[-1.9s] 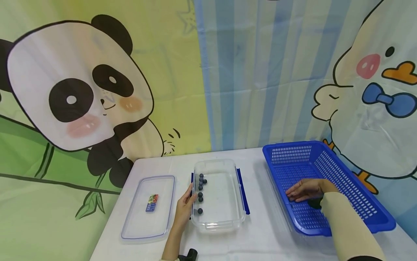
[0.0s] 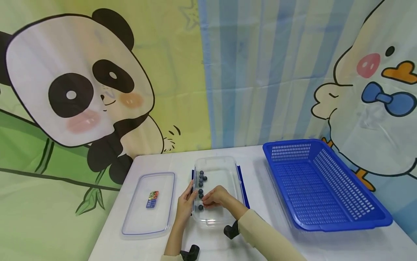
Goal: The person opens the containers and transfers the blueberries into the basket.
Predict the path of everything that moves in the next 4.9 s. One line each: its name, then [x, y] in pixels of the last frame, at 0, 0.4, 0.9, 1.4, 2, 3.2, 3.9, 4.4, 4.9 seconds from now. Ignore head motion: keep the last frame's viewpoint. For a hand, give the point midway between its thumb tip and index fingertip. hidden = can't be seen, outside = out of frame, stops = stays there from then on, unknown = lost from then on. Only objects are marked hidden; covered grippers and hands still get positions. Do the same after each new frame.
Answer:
blueberry: [201, 207] [201, 207] [200, 208] [200, 207] [203, 203] [300, 190] [311, 192] stops
right hand: [202, 203] [201, 205] [200, 206] [199, 207] [202, 200] [299, 188] [288, 177] [222, 182] [202, 192]

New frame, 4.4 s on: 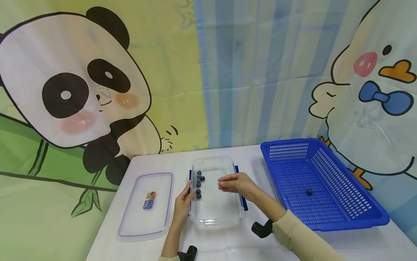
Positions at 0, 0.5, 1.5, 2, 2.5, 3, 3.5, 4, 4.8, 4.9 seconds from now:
blueberry: [199, 196] [199, 196] [199, 196] [198, 197] [198, 198] [198, 197] [219, 184] [283, 174] [302, 195] [303, 196]
right hand: [219, 183] [200, 192] [200, 197] [197, 198] [197, 198] [197, 197] [218, 185] [281, 175] [299, 195] [299, 196]

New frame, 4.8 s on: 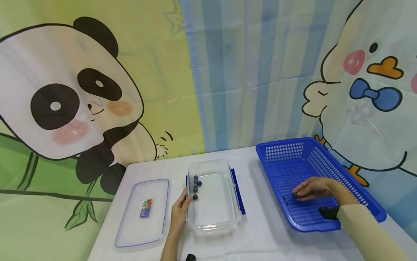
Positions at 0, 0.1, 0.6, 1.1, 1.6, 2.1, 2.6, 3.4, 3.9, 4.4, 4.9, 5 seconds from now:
blueberry: [295, 196] [296, 196] [298, 221] stops
blueberry: [195, 196] [195, 196] [195, 196] [195, 196] [195, 196] [195, 196] [194, 198] [194, 196] [210, 179] [250, 164] [282, 176] [283, 180]
right hand: [296, 195] [296, 196] [297, 190] [242, 161] [198, 177] [196, 194] [194, 198] [194, 196] [210, 179] [250, 164] [282, 176] [284, 180]

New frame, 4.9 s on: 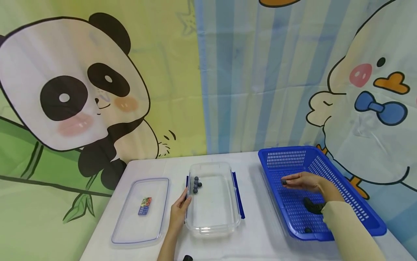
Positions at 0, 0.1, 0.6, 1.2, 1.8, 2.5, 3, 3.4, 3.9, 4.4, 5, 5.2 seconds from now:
blueberry: [284, 182] [284, 186] [284, 195] hidden hidden hidden hidden hidden hidden hidden hidden hidden
blueberry: [195, 191] [195, 191] [195, 191] [195, 191] [195, 191] [195, 191] [195, 191] [195, 192] [197, 190] [214, 172] [280, 168] [290, 177]
right hand: [284, 182] [285, 186] [284, 194] [283, 178] [221, 173] [197, 189] [197, 189] [195, 192] [195, 190] [214, 172] [280, 169] [291, 178]

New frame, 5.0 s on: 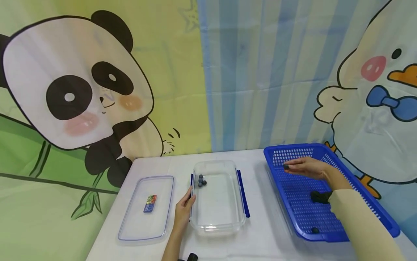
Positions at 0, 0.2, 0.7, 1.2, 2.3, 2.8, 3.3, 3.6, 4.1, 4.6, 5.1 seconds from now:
blueberry: [286, 167] [297, 176] [299, 192] [291, 197] hidden hidden hidden hidden hidden hidden hidden
blueberry: [205, 183] [205, 183] [205, 183] [205, 183] [205, 183] [205, 183] [205, 183] [205, 183] [204, 183] [202, 178] [231, 168]
right hand: [286, 168] [298, 177] [301, 191] [300, 192] [217, 172] [205, 182] [206, 181] [205, 182] [203, 183] [202, 178] [230, 168]

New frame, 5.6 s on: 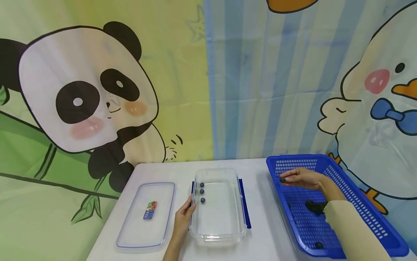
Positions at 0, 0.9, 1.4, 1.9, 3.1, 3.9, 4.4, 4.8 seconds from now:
blueberry: [282, 179] [302, 200] [295, 216] [295, 216] [295, 216] [295, 216] [295, 216] hidden
blueberry: [203, 200] [203, 200] [203, 200] [203, 200] [203, 200] [199, 198] [201, 189] [234, 176]
right hand: [283, 180] [305, 199] [299, 189] [245, 174] [203, 198] [198, 201] [202, 193] [237, 178]

